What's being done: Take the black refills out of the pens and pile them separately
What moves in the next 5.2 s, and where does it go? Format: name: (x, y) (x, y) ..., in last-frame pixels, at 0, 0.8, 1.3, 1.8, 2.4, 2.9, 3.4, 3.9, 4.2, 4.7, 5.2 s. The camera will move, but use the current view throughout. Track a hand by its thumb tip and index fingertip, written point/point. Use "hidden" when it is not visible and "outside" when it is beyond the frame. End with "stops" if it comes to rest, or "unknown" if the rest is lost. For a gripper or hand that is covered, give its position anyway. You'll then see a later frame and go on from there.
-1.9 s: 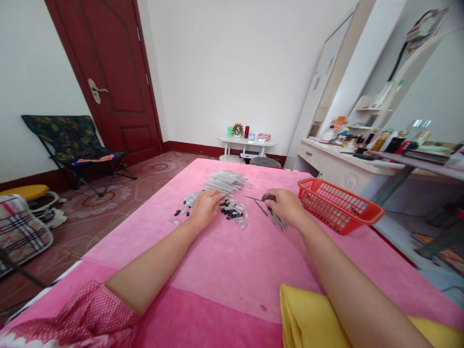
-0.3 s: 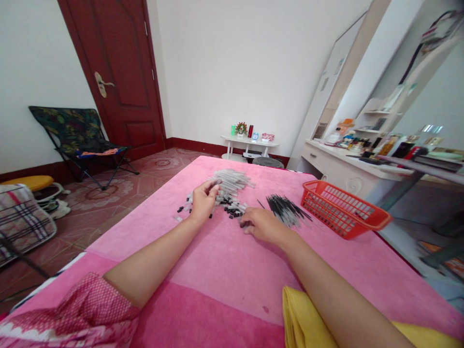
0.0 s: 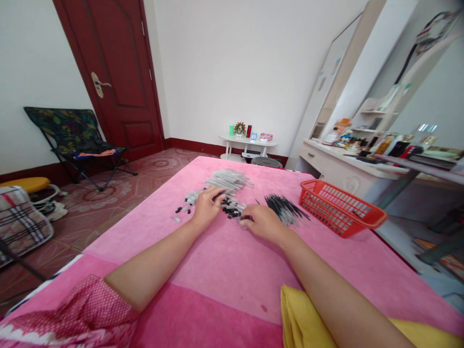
translucent gray pen: (218, 195) (230, 204) (231, 205) (233, 205) (237, 207) (236, 207) (236, 207) (238, 207) (237, 207) (238, 209) (247, 202)
left hand: (225, 196)/(229, 192) (233, 206)/(239, 203) (233, 208)/(240, 204) (235, 208)/(241, 204) (236, 211)/(242, 208) (236, 211)/(241, 210) (236, 211)/(241, 209) (236, 212)/(242, 210) (236, 212)/(241, 210) (238, 214)/(242, 211) (208, 204)/(208, 202)
right hand: (243, 222)/(242, 221) (245, 207)/(245, 205) (244, 207)/(245, 203) (244, 209)/(243, 205) (244, 204)/(245, 214) (242, 208)/(243, 213) (243, 208)/(245, 214) (244, 206)/(247, 216) (244, 207)/(246, 215) (241, 213)/(239, 208) (252, 203)/(250, 206)

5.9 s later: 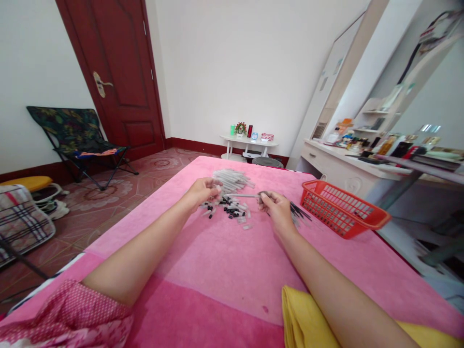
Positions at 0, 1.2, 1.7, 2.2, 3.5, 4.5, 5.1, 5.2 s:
translucent gray pen: (245, 196) (244, 192) (245, 193) (247, 197) (328, 183) (334, 185) stops
clear pen cap: (218, 189) (220, 191) (225, 192) (228, 196) hidden hidden hidden hidden
left hand: (221, 192)/(222, 187) (223, 189)/(222, 191) (225, 191)/(224, 192) (228, 197)/(227, 194) (211, 186)/(210, 185) stops
right hand: (262, 194)/(260, 197) (267, 192)/(264, 192) (261, 195)/(260, 194) (260, 198)/(259, 198) (334, 190)/(338, 188) unknown

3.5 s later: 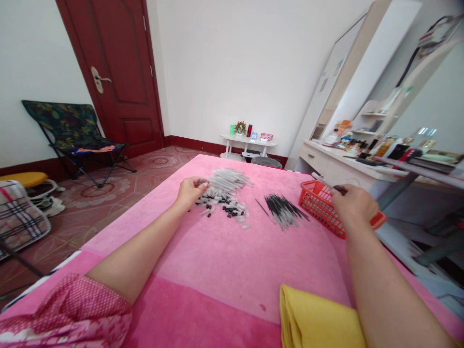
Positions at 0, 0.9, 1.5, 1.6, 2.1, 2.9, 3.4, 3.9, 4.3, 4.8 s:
translucent gray pen: (326, 184) (332, 186) (336, 187) (333, 189) (319, 182) hidden hidden hidden hidden hidden
left hand: (210, 185)/(208, 184) (206, 185)/(206, 184) (207, 185)/(206, 184) (207, 185)/(207, 185) (207, 187)/(208, 186) (227, 206)/(230, 200) (226, 198)/(223, 195) (205, 183)/(204, 188) (215, 189)/(214, 197) (197, 184)/(198, 184)

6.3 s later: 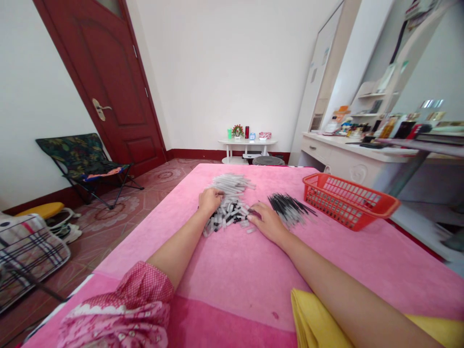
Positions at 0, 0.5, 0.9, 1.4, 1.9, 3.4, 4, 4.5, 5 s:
translucent gray pen: hidden hidden hidden hidden (225, 195) (226, 197) (236, 201) stops
left hand: (220, 196)/(224, 193) (222, 195)/(223, 191) (220, 195)/(224, 190) (220, 197)/(225, 193) (224, 198)/(230, 196) (228, 199)/(231, 196) (232, 202)/(236, 200) stops
right hand: (249, 216)/(248, 213) (264, 210)/(264, 207) (271, 212)/(276, 211) (271, 205)/(270, 205) (268, 205)/(268, 206) (263, 204)/(262, 204) (257, 205)/(255, 203) stops

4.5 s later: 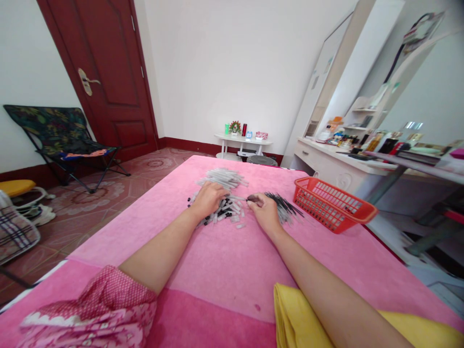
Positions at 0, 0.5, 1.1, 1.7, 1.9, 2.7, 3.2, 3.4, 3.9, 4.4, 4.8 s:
translucent gray pen: (231, 197) (232, 198) (232, 198) (234, 199) (234, 199) (235, 199) (235, 200) (235, 199) (250, 191) (259, 191) (253, 193)
clear pen cap: hidden hidden hidden hidden hidden hidden hidden hidden hidden (236, 200) (226, 193)
left hand: (225, 197)/(230, 196) (224, 198)/(230, 197) (225, 198)/(230, 197) (225, 199)/(231, 198) (225, 198)/(231, 198) (225, 198)/(232, 198) (226, 199)/(232, 198) (226, 199)/(232, 199) (242, 205)/(242, 202) (239, 203)/(242, 203) (232, 196)/(232, 189)
right hand: (250, 203)/(247, 200) (250, 203)/(248, 199) (250, 203)/(247, 200) (248, 202)/(248, 207) (248, 202)/(248, 206) (249, 201)/(249, 210) (248, 200)/(248, 213) (247, 201)/(249, 212) (259, 196)/(257, 207) (274, 188)/(271, 191) (271, 188)/(268, 192)

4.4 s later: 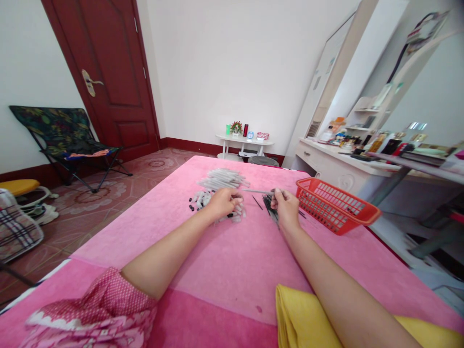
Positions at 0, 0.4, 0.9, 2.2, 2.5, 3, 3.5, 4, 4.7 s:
translucent gray pen: (260, 191) (255, 194) (251, 195) (247, 194) (247, 193) (317, 181) (319, 180) (333, 181) hidden
clear pen cap: (237, 200) (227, 194) (232, 195) (230, 192) (231, 189) hidden hidden hidden hidden
left hand: (241, 203)/(243, 204) (234, 196)/(234, 189) (235, 199)/(237, 194) (236, 193)/(234, 190) (238, 192)/(237, 189) (214, 180)/(214, 179) (203, 181)/(202, 181) (203, 182)/(203, 182) (206, 183)/(205, 183)
right hand: (276, 189)/(272, 192) (273, 189)/(269, 193) (271, 189)/(268, 192) (262, 195)/(264, 202) (259, 197)/(260, 204) (320, 185)/(323, 182) (326, 187)/(325, 186) (339, 181)/(342, 179) (293, 202)/(292, 201)

